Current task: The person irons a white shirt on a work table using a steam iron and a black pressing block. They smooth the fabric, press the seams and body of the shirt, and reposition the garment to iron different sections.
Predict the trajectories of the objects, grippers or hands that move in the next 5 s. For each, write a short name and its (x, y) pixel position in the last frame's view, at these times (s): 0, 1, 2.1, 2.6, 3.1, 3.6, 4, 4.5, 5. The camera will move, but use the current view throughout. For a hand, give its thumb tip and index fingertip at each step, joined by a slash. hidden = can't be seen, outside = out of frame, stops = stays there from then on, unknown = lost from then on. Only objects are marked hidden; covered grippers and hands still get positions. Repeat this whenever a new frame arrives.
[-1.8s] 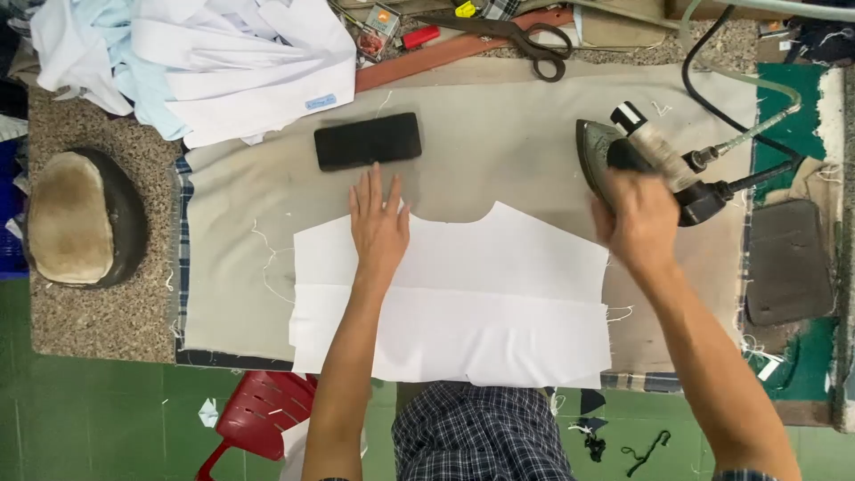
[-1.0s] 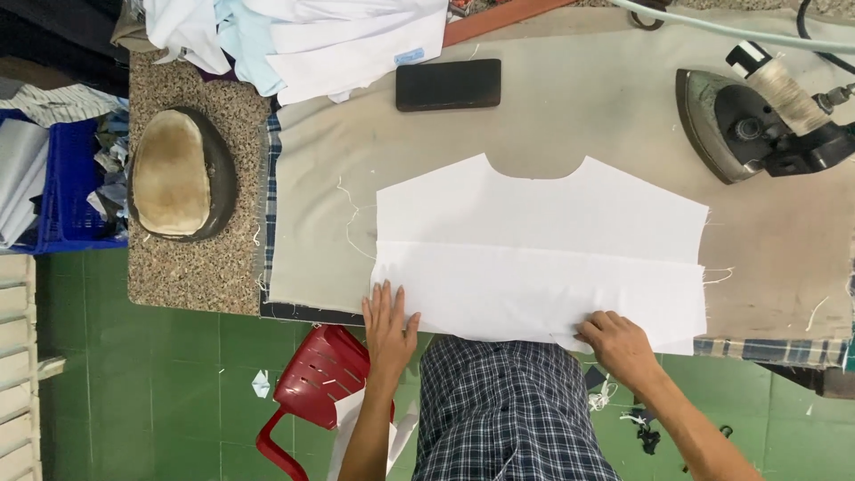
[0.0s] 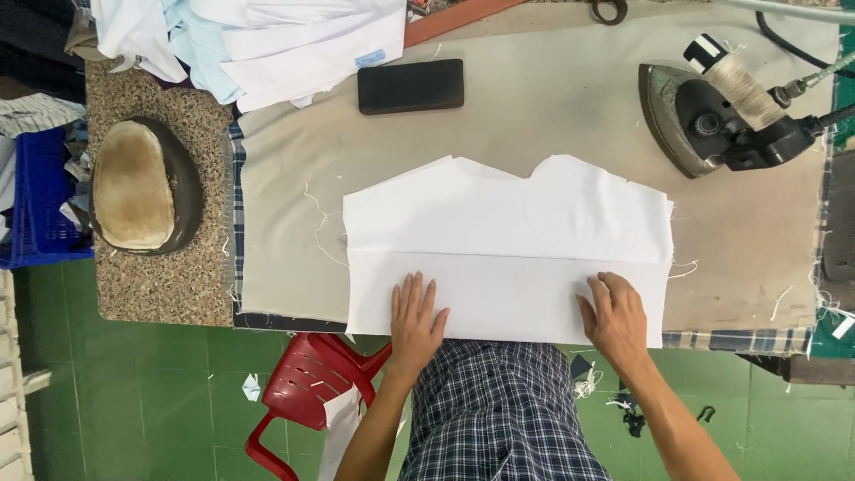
steam iron: (711, 122) (711, 122) (711, 122) (711, 122) (711, 122) (711, 122) (711, 122) (715, 114) (639, 233)
black pressing block: (410, 87) (410, 87) (410, 87) (410, 87) (410, 87) (410, 87) (410, 87) (410, 87) (422, 145)
white shirt panel: (508, 254) (458, 256) (459, 258) (463, 257) (473, 258) (459, 261) stops
left hand: (449, 308)/(435, 281) (356, 310)/(333, 283) (393, 316)/(371, 289) (353, 320)/(324, 301) (323, 335)/(322, 343) (430, 300)/(413, 266) (355, 236)/(316, 214) (443, 128)/(430, 88) (433, 174)/(413, 138)
right hand: (581, 296)/(591, 278) (504, 324)/(514, 290) (537, 304)/(568, 270) (519, 319)/(538, 285) (510, 300)/(529, 268) (465, 328)/(463, 295) (676, 254)/(696, 231) (706, 90)/(743, 86) (630, 236)/(647, 210)

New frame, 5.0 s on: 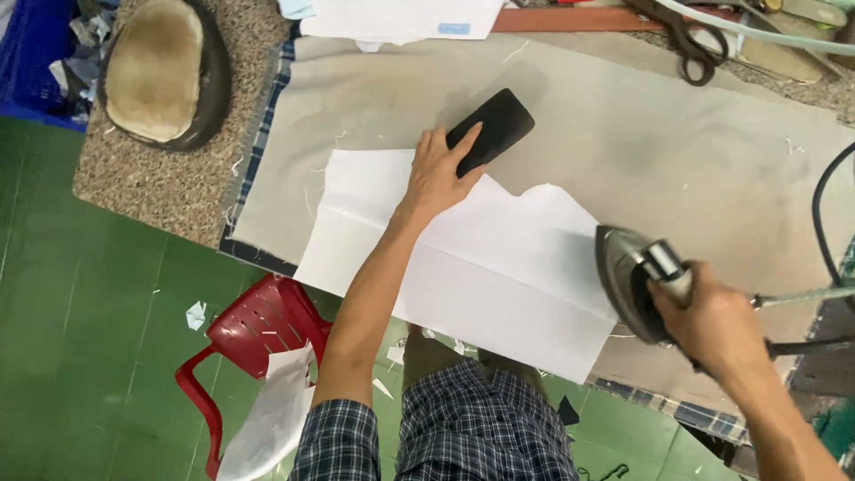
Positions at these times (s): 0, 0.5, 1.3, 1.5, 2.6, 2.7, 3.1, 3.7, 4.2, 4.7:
steam iron: (661, 291) (386, 280) (409, 295) (515, 332) (728, 346) (729, 348) (664, 370) (460, 311) (496, 260) (501, 255)
black pressing block: (485, 134) (227, 377) (302, 279) (376, 277) (496, 328) (493, 331) (479, 254) (500, 190) (391, 221) (400, 268)
left hand: (483, 166)/(478, 124) (230, 365)/(249, 349) (324, 293)/(323, 265) (388, 298)/(405, 273) (492, 348)/(514, 323) (487, 349)/(512, 329) (466, 274)/(496, 256) (487, 215)/(520, 200) (390, 251)/(409, 226) (407, 295)/(423, 275)
right hand: (659, 292)/(681, 272) (357, 286)/(370, 262) (369, 295)/(396, 285) (479, 335)/(507, 326) (733, 396)/(774, 362) (740, 358)/(782, 350) (668, 375)/(700, 370) (430, 297)/(460, 281) (465, 245)/(496, 234) (497, 292)/(498, 268)

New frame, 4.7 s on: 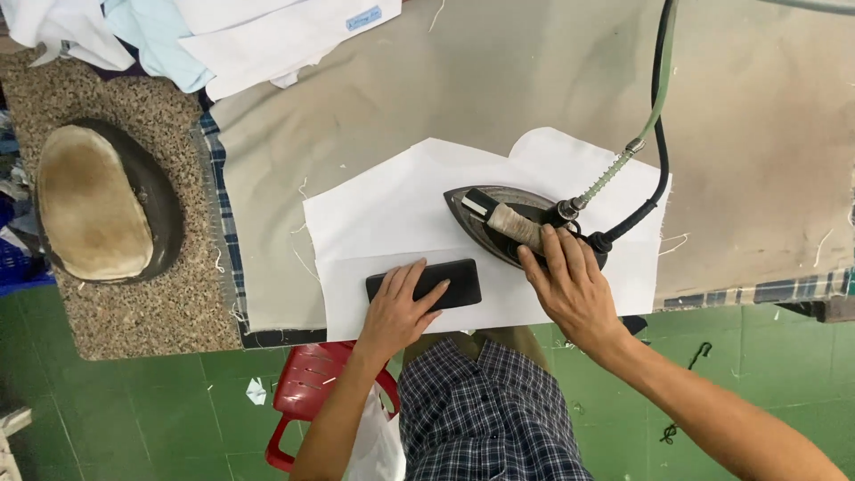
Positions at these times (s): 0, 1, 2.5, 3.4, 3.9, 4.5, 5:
steam iron: (518, 227) (686, 256) (618, 233) (624, 251) (664, 213) (663, 210) (678, 200)
black pressing block: (423, 287) (520, 190) (499, 232) (515, 236) (559, 228) (571, 223) (543, 228)
left hand: (442, 307)/(449, 281) (521, 214)/(546, 186) (511, 260)/(527, 234) (514, 262)/(536, 239) (567, 268)/(585, 241) (587, 282)/(600, 255) (548, 254)/(569, 223)
right hand: (532, 269)/(524, 246) (667, 261)/(697, 212) (602, 216)/(632, 210) (608, 228)/(628, 226) (656, 197)/(679, 206) (660, 179)/(691, 204) (676, 168)/(705, 192)

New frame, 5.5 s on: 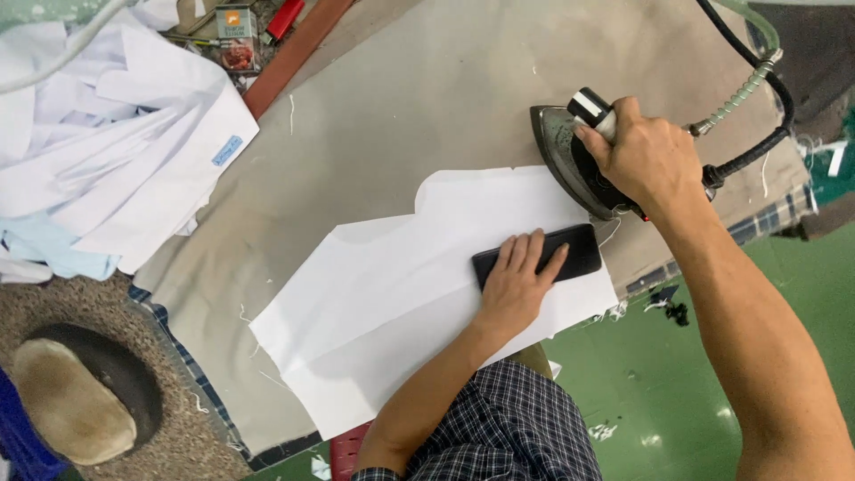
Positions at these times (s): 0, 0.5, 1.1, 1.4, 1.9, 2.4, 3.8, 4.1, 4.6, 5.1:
steam iron: (601, 160) (620, 95) (445, 278) (486, 232) (551, 179) (627, 69) (641, 37) stops
black pressing block: (537, 259) (491, 247) (315, 290) (318, 289) (322, 288) (567, 211) (388, 106) (388, 106) (397, 102) (568, 225)
left hand: (545, 277)/(565, 246) (503, 259)/(517, 226) (339, 280)/(314, 265) (342, 279)/(319, 266) (351, 279)/(310, 265) (574, 231)/(592, 197) (423, 374)/(377, 367) (434, 370)/(388, 362) (380, 147)/(394, 84) (578, 251)/(560, 217)
right hand: (580, 133)/(622, 126) (599, 66)/(612, 32) (417, 312)/(407, 281) (449, 252)/(470, 224) (516, 194)/(541, 169) (595, 51)/(630, 24) (626, 319)/(616, 258) (634, 302)/(618, 252) (657, 97)/(686, 8) (621, 6)/outside

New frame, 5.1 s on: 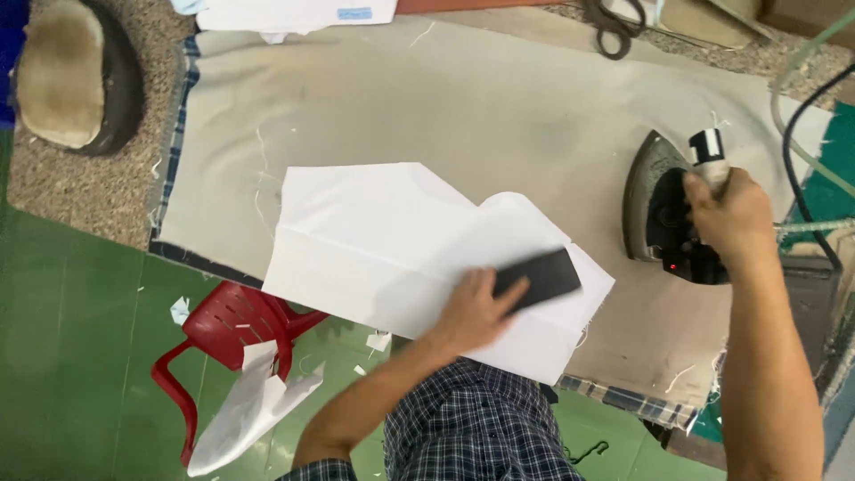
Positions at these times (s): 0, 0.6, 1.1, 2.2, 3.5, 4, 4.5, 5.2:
steam iron: (684, 211) (562, 267) (428, 326) (387, 279) (446, 302) (423, 301) (347, 273) (301, 235)
black pressing block: (526, 283) (572, 319) stops
left hand: (516, 307)/(526, 274) (413, 325)/(405, 283) (357, 311)/(346, 277) (211, 256)/(179, 236) (269, 260)/(239, 233) (313, 274)/(291, 240) (293, 258)/(278, 226) (286, 277)/(244, 249)
right hand: (691, 177)/(712, 185) (554, 273)/(566, 222) (399, 347)/(397, 309) (349, 282)/(371, 263) (488, 343)/(458, 321) (397, 320)/(404, 284) (316, 290)/(327, 258) (269, 240)/(289, 217)

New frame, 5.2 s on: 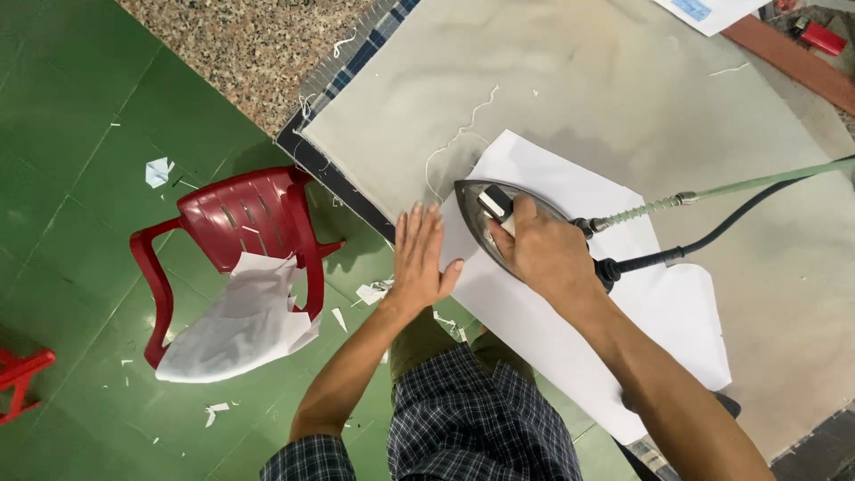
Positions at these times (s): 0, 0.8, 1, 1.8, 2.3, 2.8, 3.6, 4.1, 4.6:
steam iron: (521, 234) (522, 251) (523, 254) (483, 206) (461, 180) (451, 168) (439, 155) (467, 114) (624, 222)
black pressing block: (684, 402) (630, 353) (618, 341) (559, 289) (548, 273) (549, 271) (549, 269) (541, 251) (471, 151)
left hand: (467, 263)/(443, 215) (671, 401)/(661, 367) (649, 368)/(640, 358) (569, 301)/(577, 291) (547, 294)/(570, 272) (546, 292)/(577, 267) (545, 282)/(576, 267) (537, 266)/(572, 259) (492, 177)/(500, 131)
right hand: (493, 226)/(523, 209) (496, 227)/(519, 225) (492, 236)/(519, 229) (451, 194)/(480, 180) (429, 173)/(458, 153) (415, 154)/(448, 131) (401, 140)/(435, 120) (427, 112)/(464, 84) (593, 209)/(630, 197)

